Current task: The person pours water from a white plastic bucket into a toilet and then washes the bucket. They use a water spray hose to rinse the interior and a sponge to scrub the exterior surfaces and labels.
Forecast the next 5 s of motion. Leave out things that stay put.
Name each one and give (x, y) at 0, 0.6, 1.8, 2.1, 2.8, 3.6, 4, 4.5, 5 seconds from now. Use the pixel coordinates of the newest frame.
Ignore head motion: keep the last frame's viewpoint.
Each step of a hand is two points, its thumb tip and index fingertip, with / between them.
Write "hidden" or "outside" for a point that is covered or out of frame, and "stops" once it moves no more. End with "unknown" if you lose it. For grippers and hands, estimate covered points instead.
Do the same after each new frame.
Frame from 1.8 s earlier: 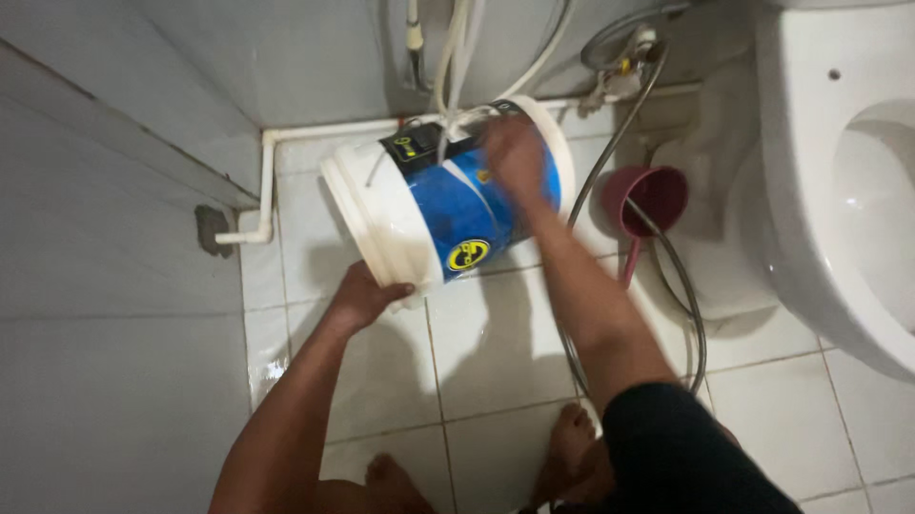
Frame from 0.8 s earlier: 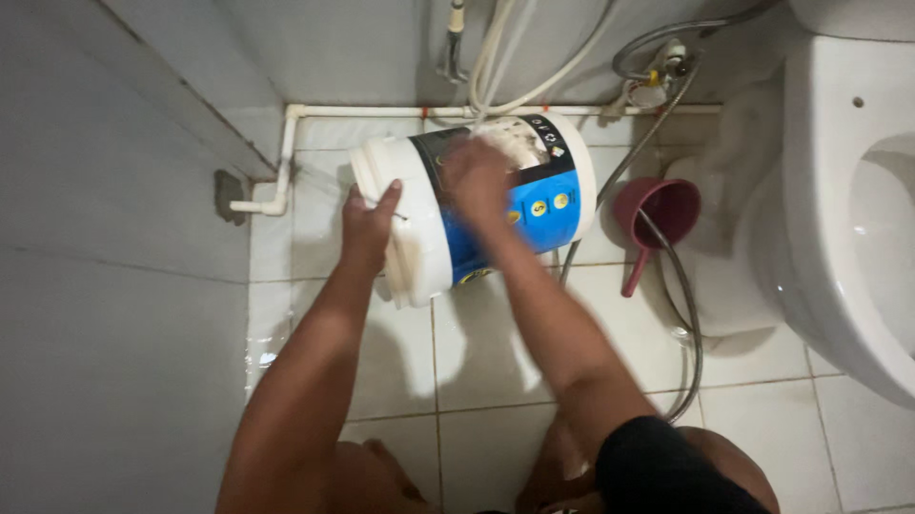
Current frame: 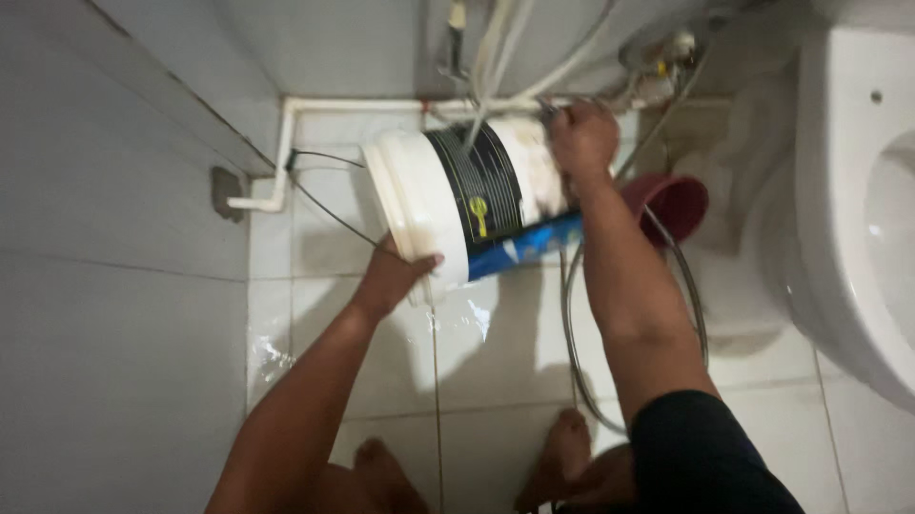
white plastic bucket with blue and black label: (475, 197) (481, 198) (479, 213) (469, 198) (478, 196) (473, 186) (466, 193) (480, 200) (487, 215)
yellow sponge with steel wool scourer: (553, 114) hidden hidden hidden hidden hidden (412, 175) hidden hidden
left hand: (437, 254)/(426, 232) (433, 269)/(428, 253) (406, 234)/(398, 203) (403, 231)/(395, 206) (423, 247)/(419, 210) (403, 264)/(395, 230) (403, 236)/(401, 222) (436, 269)/(430, 247) (435, 245)/(432, 230)
right hand: (543, 121)/(545, 126) (549, 113)/(555, 118) (489, 141)/(497, 142) (527, 166)/(525, 163) (504, 129)/(507, 120) (469, 196)/(465, 175) (439, 187)/(438, 174) (458, 149)/(465, 144) (466, 157)/(466, 155)

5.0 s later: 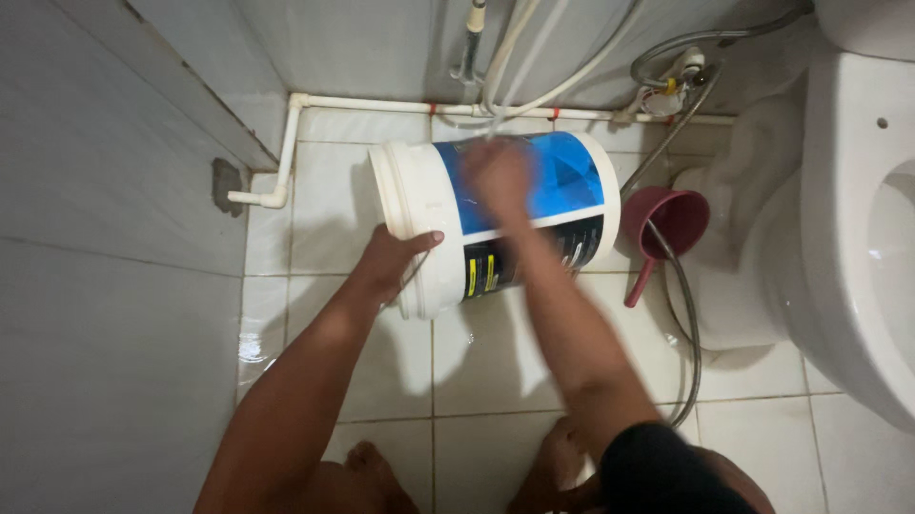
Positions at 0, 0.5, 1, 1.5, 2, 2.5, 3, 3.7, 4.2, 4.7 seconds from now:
white plastic bucket with blue and black label: (493, 217) (504, 216) (490, 213) (453, 216) (447, 237) (415, 234) (440, 198) (407, 214) (407, 228) (416, 194)
yellow sponge with steel wool scourer: hidden hidden hidden (426, 213) (438, 119) (444, 185) (448, 183) (456, 207) (476, 155) (466, 121)
left hand: (438, 242)/(434, 226) (439, 273)/(430, 253) (431, 234)/(428, 219) (440, 251)/(440, 193) (442, 273)/(440, 205) (439, 267)/(438, 216) (453, 251)/(439, 222) (446, 243)/(426, 209) (442, 245)/(420, 212) (428, 274)/(438, 210)
right hand: (475, 156)/(475, 154) (484, 154)/(489, 149) (577, 146)/(583, 155) (443, 203)/(451, 178) (430, 153)/(435, 128) (445, 191)/(452, 169) (454, 179)/(467, 168) (463, 196)/(469, 188) (471, 153)/(472, 143) (464, 124)/(461, 112)

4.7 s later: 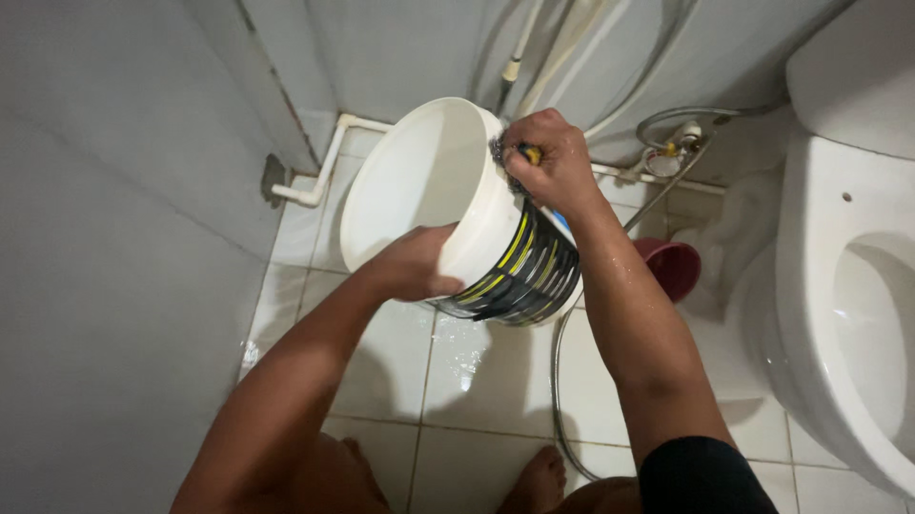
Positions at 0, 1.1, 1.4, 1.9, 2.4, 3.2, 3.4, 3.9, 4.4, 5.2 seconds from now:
white plastic bucket with blue and black label: (460, 214) (459, 239) (459, 243) (481, 237) (465, 240) (465, 260) (466, 256) (461, 242) (470, 269) (489, 280)
yellow sponge with steel wool scourer: (513, 157) (465, 257) (490, 212) (470, 245) (508, 162) (492, 198) (482, 196) (509, 165) (500, 165) (455, 192)
left hand: (460, 287)/(477, 231) (468, 277)/(474, 226) (479, 272)/(486, 227) (475, 271)/(474, 231) (477, 275)/(473, 225) (488, 274)/(471, 231) (481, 292)/(479, 242) (463, 284)/(461, 242) (476, 284)/(468, 239) (462, 250)/(452, 218)
right hand: (510, 160)/(509, 149) (463, 236)/(475, 228) (491, 218)/(490, 205) (475, 225)/(485, 222) (491, 176)/(494, 167) (482, 215)/(481, 203) (482, 203)/(488, 190) (501, 164)/(501, 157) (492, 163)/(489, 159) (452, 188)/(456, 182)

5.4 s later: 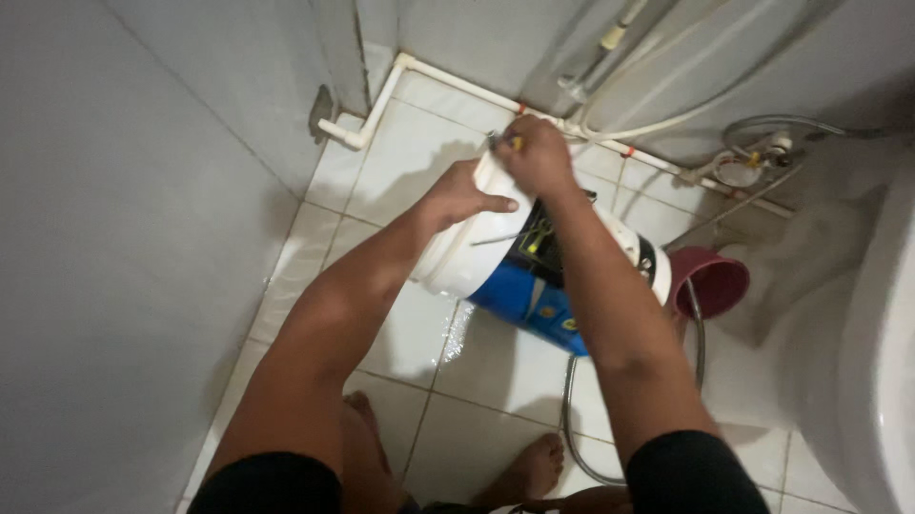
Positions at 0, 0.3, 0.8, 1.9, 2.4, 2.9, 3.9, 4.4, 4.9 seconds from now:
white plastic bucket with blue and black label: (532, 254) (551, 242) (538, 250) (558, 261) (575, 243) (562, 238) (531, 244) (552, 235) (537, 228)
yellow sponge with steel wool scourer: (505, 143) (529, 117) (533, 143) (537, 151) (586, 226) (547, 171) hidden hidden hidden
left hand: (507, 214)/(495, 179) (474, 269)/(474, 230) (498, 275)/(496, 244) (524, 256)/(522, 212) (537, 242)/(516, 188) (515, 217)/(503, 183) (484, 195)/(467, 166) (479, 237)/(471, 206) (475, 205)/(466, 191)
right hand: (498, 144)/(506, 138) (522, 122)/(527, 111) (527, 149)/(534, 146) (531, 153)/(541, 158) (588, 224)/(593, 213) (548, 176)/(556, 172) (617, 223)/(615, 218) (549, 152)/(552, 150) (542, 248)/(549, 228)

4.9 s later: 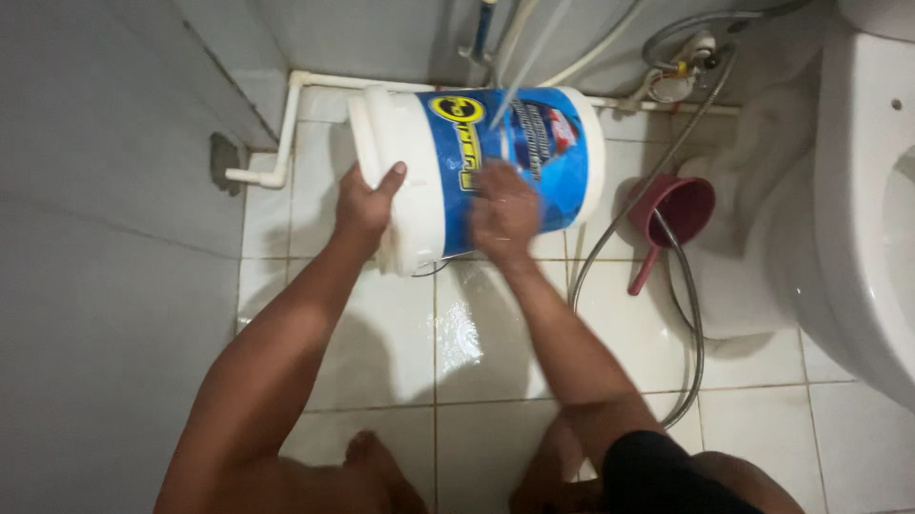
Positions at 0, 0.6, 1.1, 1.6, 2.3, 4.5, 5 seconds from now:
white plastic bucket with blue and black label: (475, 174) (465, 158) (436, 162) (396, 166) (459, 119) (403, 216) (403, 216)
yellow sponge with steel wool scourer: hidden hidden hidden (531, 121) (591, 189) hidden hidden
left hand: (403, 170)/(392, 160) (398, 204)/(398, 189) (376, 180)/(382, 177) (482, 179)/(463, 182) (519, 217)/(510, 205) outside outside
right hand: (486, 193)/(486, 171) (482, 100)/(488, 89) (510, 159)/(526, 135) (524, 119)/(529, 120) (575, 155)/(567, 149) unknown

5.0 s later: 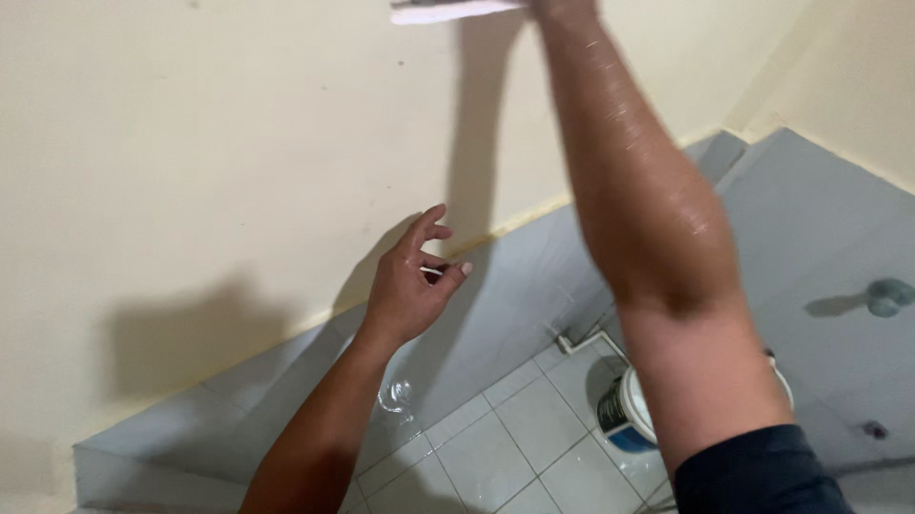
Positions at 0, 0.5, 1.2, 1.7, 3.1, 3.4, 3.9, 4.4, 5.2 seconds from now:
white plastic bucket with blue and black label: (632, 410) (632, 410) (632, 410) (599, 448) (638, 484) (633, 489) (619, 472) (629, 461) (621, 472)
left hand: (467, 268)/(442, 206) (547, 323)/(536, 278) (587, 473)/(577, 467) (610, 454)/(590, 438) (587, 475)/(584, 491) (599, 437)/(583, 454) (577, 453)/(548, 452) (585, 482)/(566, 482) (539, 404)/(517, 406)

